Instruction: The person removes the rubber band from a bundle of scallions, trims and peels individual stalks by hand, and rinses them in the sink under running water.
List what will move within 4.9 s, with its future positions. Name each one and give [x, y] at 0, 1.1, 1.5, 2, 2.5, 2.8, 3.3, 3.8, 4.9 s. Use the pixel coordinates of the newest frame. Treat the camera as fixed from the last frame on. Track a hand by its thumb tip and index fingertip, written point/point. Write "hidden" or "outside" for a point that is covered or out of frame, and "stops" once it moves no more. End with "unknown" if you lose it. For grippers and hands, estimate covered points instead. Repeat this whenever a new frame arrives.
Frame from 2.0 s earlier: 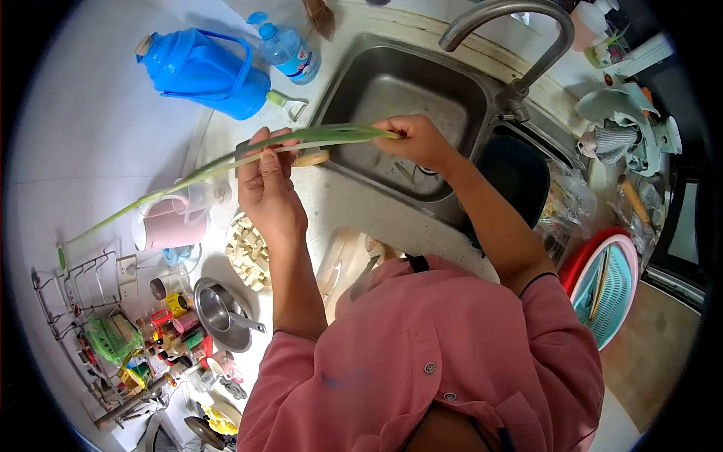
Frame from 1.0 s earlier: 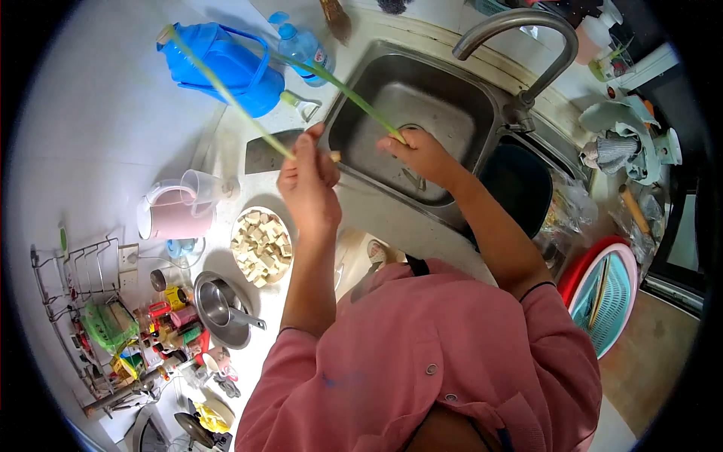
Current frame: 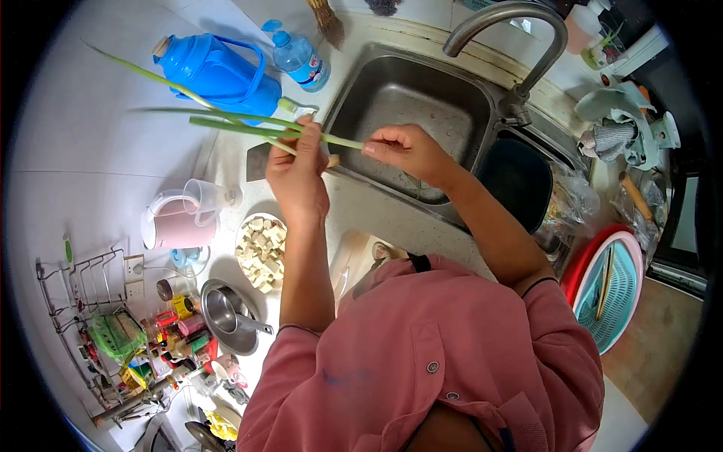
bunch of green scallions: [271, 132] [279, 136] [285, 134] [288, 142] [274, 142] [286, 131] [279, 143] [256, 153] [250, 145]
left hand: [308, 125]/[310, 121] [320, 132]/[325, 123] [337, 138]/[341, 127] [328, 141]/[332, 128] [299, 138]/[303, 121] [335, 137]/[336, 131] [315, 137]/[318, 127] [263, 150]/[264, 133] [276, 137]/[278, 123]
right hand: [368, 152]/[366, 152] [371, 144]/[362, 140] [363, 144]/[355, 141] [387, 145]/[381, 148] [391, 157]/[382, 151] [386, 155]/[376, 150] [418, 125]/[418, 122] [461, 118]/[463, 115] [372, 139]/[363, 128]

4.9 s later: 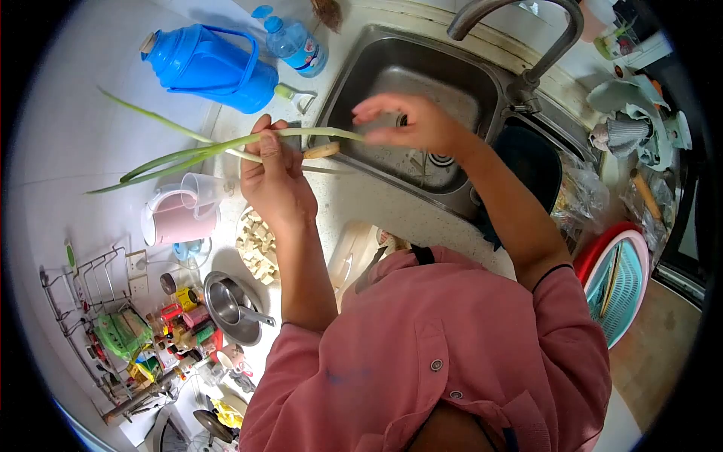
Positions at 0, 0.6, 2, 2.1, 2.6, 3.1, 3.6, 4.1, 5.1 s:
bunch of green scallions: [237, 144] [241, 128] [267, 111] [272, 113] [274, 141] [258, 145] [246, 148] [239, 148] [248, 149]
left hand: [264, 133]/[266, 117] [302, 133]/[306, 124] [358, 139]/[347, 126] [354, 139]/[344, 125] [319, 136]/[316, 126] [302, 134]/[297, 127] [302, 134]/[298, 131] [286, 135]/[287, 134] [260, 137]/[265, 134]
right hand: [369, 131]/[360, 119] [358, 137]/[350, 139] [365, 130]/[361, 134] [367, 124]/[361, 126] [438, 72]/[433, 75] [427, 112]/[428, 99] [395, 139]/[398, 118] [411, 141]/[407, 138] [417, 127]/[398, 128]

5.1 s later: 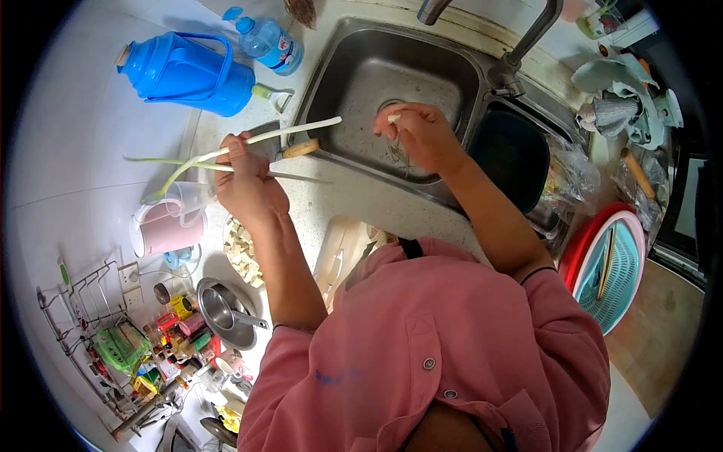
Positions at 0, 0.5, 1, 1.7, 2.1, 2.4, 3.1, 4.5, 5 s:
bunch of green scallions: [220, 154] [272, 119] [380, 108] [418, 54] [398, 71] [417, 62] [437, 61] [339, 122] [415, 65]
left hand: [232, 141]/[236, 137] [318, 134]/[323, 122] [380, 130]/[390, 122] [429, 49]/[434, 49] [402, 89]/[402, 98] [394, 81]/[390, 90] [417, 64]/[417, 81] [233, 178]/[223, 188] [418, 66]/[427, 69]
right hand: [393, 117]/[373, 120] [436, 85]/[432, 77] [475, 84]/[489, 99] [471, 83]/[471, 67] [398, 54]/[386, 64] [406, 59]/[397, 62] [424, 60]/[410, 63] [457, 74]/[455, 74] [429, 64]/[418, 65]

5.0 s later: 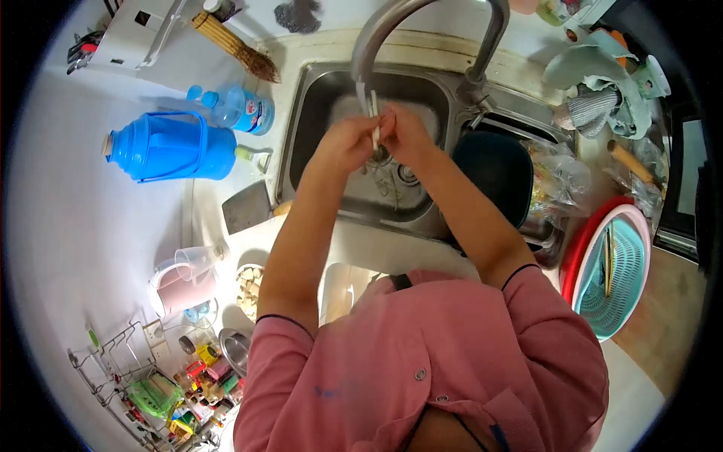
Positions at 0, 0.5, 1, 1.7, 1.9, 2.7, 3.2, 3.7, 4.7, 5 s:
bunch of green scallions: [374, 111] [363, 106] [346, 126] [320, 160] [295, 177] [279, 153] [288, 163] [305, 174] [268, 184] [257, 183]
metal faucet handle: [479, 116] [479, 116] [479, 116] [479, 116] [479, 116] [472, 103] [467, 117] stops
left hand: [375, 113]/[385, 113] [364, 94]/[368, 93] [359, 99]/[365, 108] [262, 225]/[261, 244] [207, 261]/[212, 280] [258, 205]/[275, 207] [276, 202]/[294, 205] [209, 207]/[218, 197] [175, 192]/[186, 178] [146, 212]/[154, 199]
right hand: [388, 104]/[379, 108] [373, 96]/[365, 97] [363, 93]/[355, 101] [367, 102]/[359, 104] [382, 96]/[376, 97] [417, 103]/[423, 89] [368, 156]/[367, 146] [315, 184]/[311, 172] [302, 190]/[299, 195] [345, 175]/[357, 182]

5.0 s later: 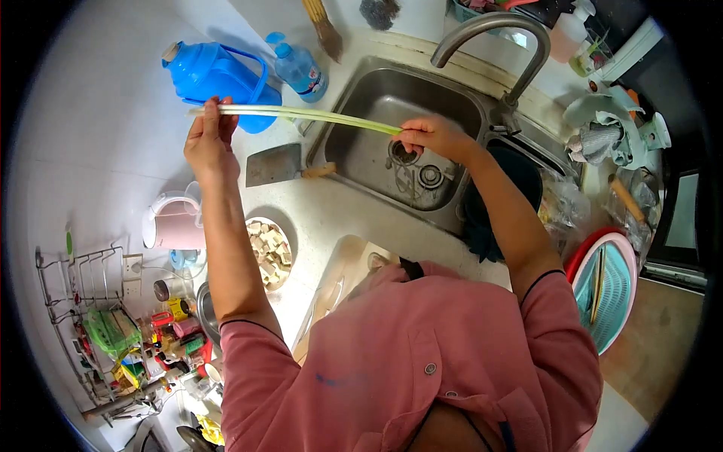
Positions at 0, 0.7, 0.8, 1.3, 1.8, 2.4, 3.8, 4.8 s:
bunch of green scallions: [328, 116] [308, 132] [307, 131] [312, 115] [317, 120] [342, 125] [350, 131] [307, 85]
left hand: [208, 104]/[218, 99] [163, 146]/[167, 134] [160, 148]/[165, 136] [188, 130]/[191, 121] [204, 136]/[208, 126] [241, 174]/[214, 164] [349, 124]/[367, 130] [307, 79]/[322, 78]
right hand: [400, 138]/[406, 149] [414, 129]/[409, 139] [414, 130]/[408, 137] [396, 136]/[392, 97] [379, 114]/[352, 123] [371, 83]/[367, 89] [370, 115]/[377, 110] [386, 80]/[381, 87]

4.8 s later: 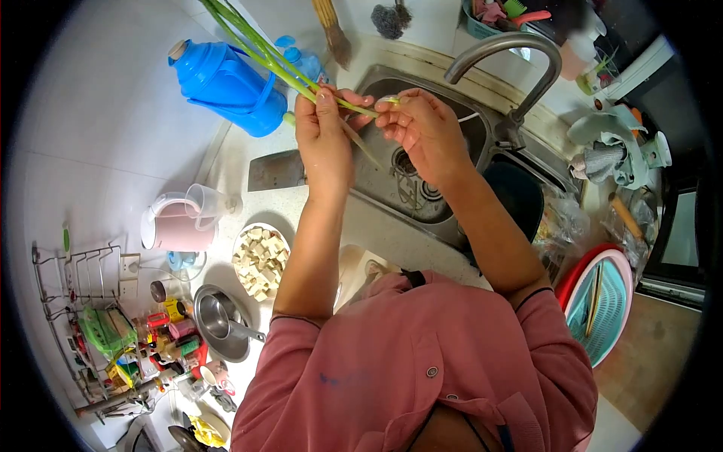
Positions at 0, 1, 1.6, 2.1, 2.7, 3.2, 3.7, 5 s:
bunch of green scallions: [322, 96] [359, 129] [295, 201] [310, 208] [354, 193] [322, 234] [316, 244] [297, 135]
left hand: [323, 91]/[338, 90] [365, 140]/[373, 139] [300, 207]/[309, 209] [318, 213]/[328, 216] [356, 205]/[362, 209] [321, 249]/[329, 251] [313, 258]/[321, 258] [305, 138]/[317, 125]
right hand: [403, 96]/[398, 103] [366, 130]/[355, 139] [391, 117]/[384, 119] [433, 110]/[433, 123] [365, 154]/[348, 155] [409, 101]/[398, 105] [412, 101]/[401, 99] [358, 178]/[344, 174]

